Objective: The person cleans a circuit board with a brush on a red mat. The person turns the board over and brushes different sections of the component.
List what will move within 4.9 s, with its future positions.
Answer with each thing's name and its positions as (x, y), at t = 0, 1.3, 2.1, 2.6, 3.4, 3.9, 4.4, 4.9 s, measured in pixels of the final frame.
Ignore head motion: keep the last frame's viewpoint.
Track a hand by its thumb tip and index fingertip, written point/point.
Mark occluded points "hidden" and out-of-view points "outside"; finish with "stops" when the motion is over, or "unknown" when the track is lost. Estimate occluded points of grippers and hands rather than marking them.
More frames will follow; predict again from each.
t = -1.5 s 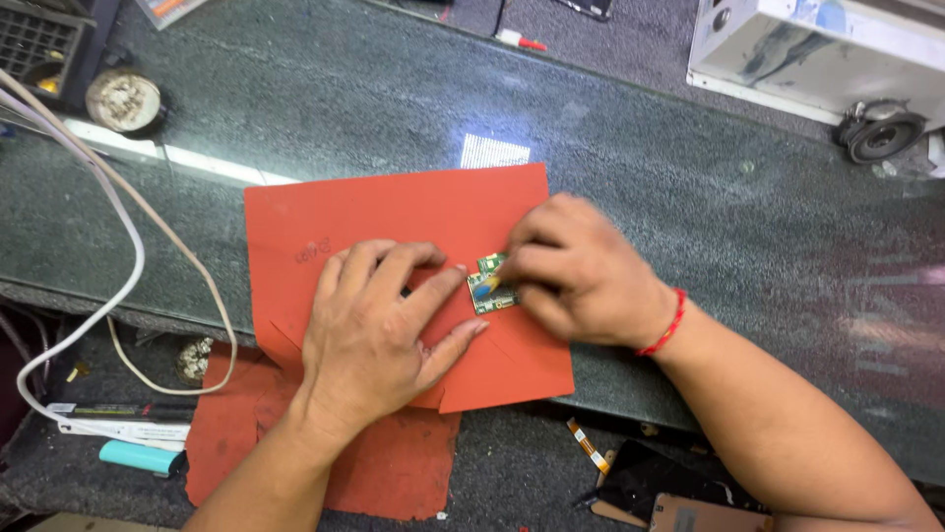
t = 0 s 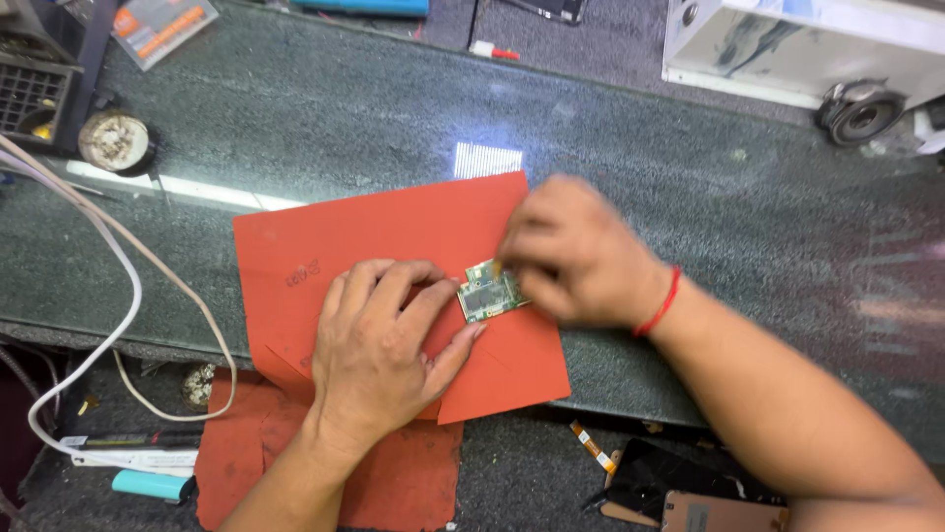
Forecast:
small green circuit board: (492, 288) (489, 294) (485, 293) (478, 305) (473, 302) (475, 298) (471, 303) (468, 302)
small yellow and blue brush: (498, 267) (476, 312) (516, 304) (522, 278) (457, 299) (498, 255) (472, 286) (454, 284)
left hand: (475, 329)/(449, 283) (467, 332)/(442, 284) (463, 334)/(441, 291) (466, 337)/(444, 289) (462, 333)/(443, 276) (453, 331)/(444, 287) stops
right hand: (521, 270)/(509, 266) (504, 319)/(487, 306) (541, 310)/(533, 306) (541, 279)/(530, 274) (487, 308)/(468, 306) (523, 260)/(505, 253) (500, 289)/(482, 280) (484, 305)/(465, 300)

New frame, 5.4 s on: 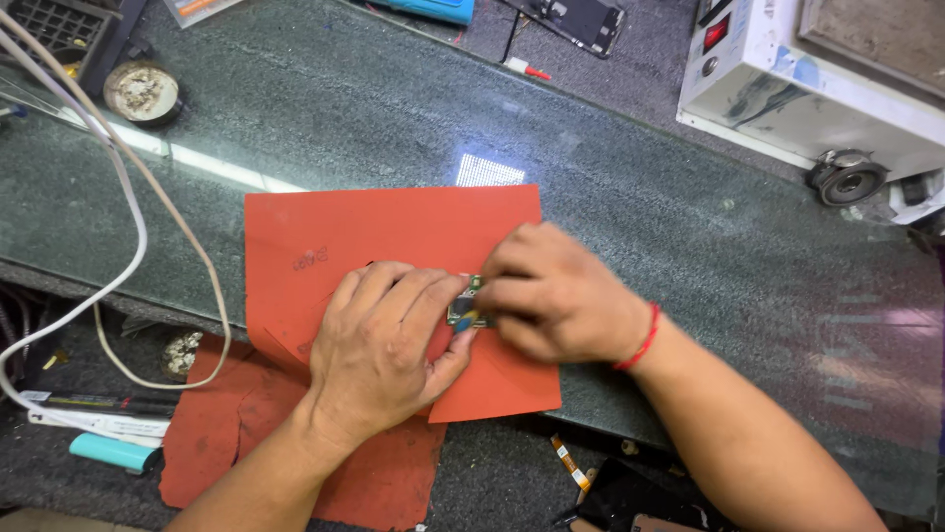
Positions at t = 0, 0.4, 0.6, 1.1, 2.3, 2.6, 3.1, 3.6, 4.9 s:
small yellow and blue brush: (475, 315) (516, 275) (520, 274) (536, 279) (510, 273) (507, 277) (490, 281) (478, 282) (477, 311)
right hand: (503, 320)/(488, 310) (535, 289)/(523, 283) (537, 277)/(526, 268) (557, 279)/(546, 276) (529, 278)/(521, 271) (528, 283)/(518, 274) (514, 288)/(504, 281) (502, 294)/(491, 282) (506, 321)/(488, 307)

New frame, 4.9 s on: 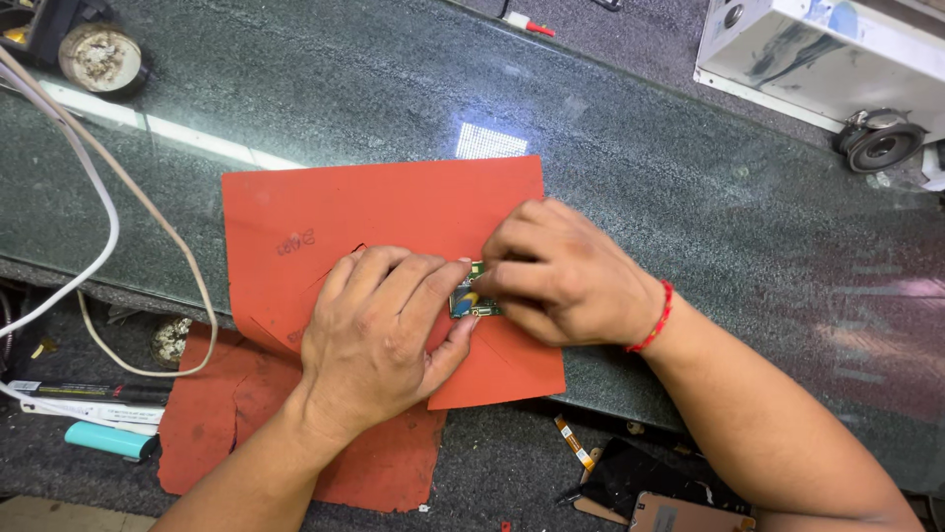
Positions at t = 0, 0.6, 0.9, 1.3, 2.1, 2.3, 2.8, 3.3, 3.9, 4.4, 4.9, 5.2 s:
small yellow and blue brush: (474, 297) (514, 270) (493, 270) (479, 302) (516, 268) (513, 287) (503, 298) (500, 293) (516, 249) (495, 266) (467, 317) (502, 281)
left hand: (465, 319)/(461, 263) (464, 319)/(462, 260) (462, 321)/(459, 262) (459, 325)/(459, 267) (456, 333)/(452, 272) (460, 333)/(448, 274) (459, 334)/(443, 288) (461, 335)/(445, 289) (460, 333)/(444, 288) (460, 340)/(448, 285) (469, 325)/(463, 272) (475, 329)/(465, 274)
right hand: (505, 308)/(485, 294) (536, 276)/(521, 262) (521, 279)/(505, 264) (513, 302)/(495, 293) (538, 271)/(526, 266) (543, 294)/(534, 288) (530, 301)/(522, 298) (531, 298)/(520, 293) (538, 253)/(523, 245) (537, 311)/(518, 301) (512, 319)/(503, 308) (532, 308)/(517, 295)

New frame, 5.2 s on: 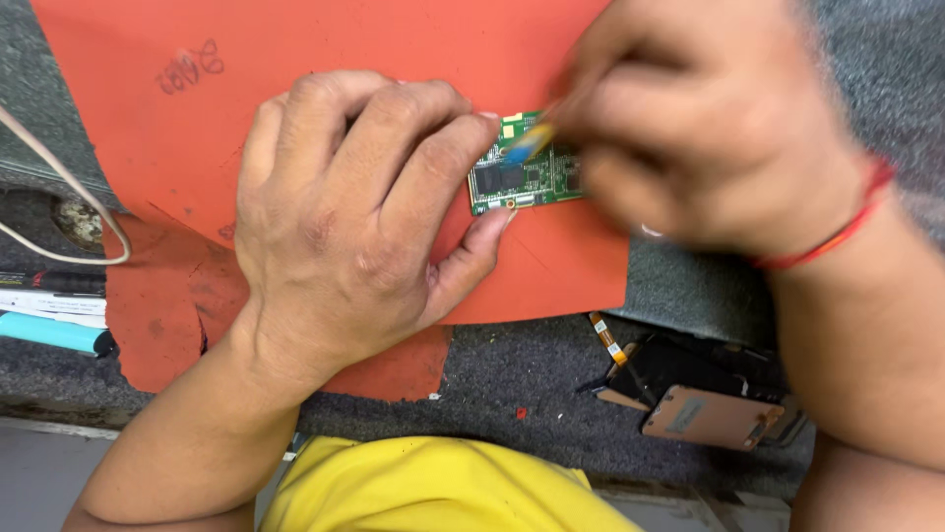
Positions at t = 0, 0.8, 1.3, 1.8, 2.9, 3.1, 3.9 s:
small green circuit board: (529, 161) (525, 154) (516, 166) (532, 167) (522, 170) (525, 174) (503, 134)
small yellow and blue brush: (542, 133) (576, 154) (530, 200) (558, 172) (488, 195) (486, 204) (524, 169)
left hand: (494, 214)/(481, 125) (484, 228)/(477, 136) (494, 238)/(488, 140) (497, 234)/(486, 139) (480, 233)/(488, 112) (494, 225)/(491, 100) (462, 193)/(434, 91)
right hand: (586, 180)/(566, 160) (617, 178)/(598, 170) (581, 196)/(563, 190) (584, 173)/(566, 156) (568, 190)/(548, 175) (558, 168)/(547, 166) (593, 163)/(602, 144)

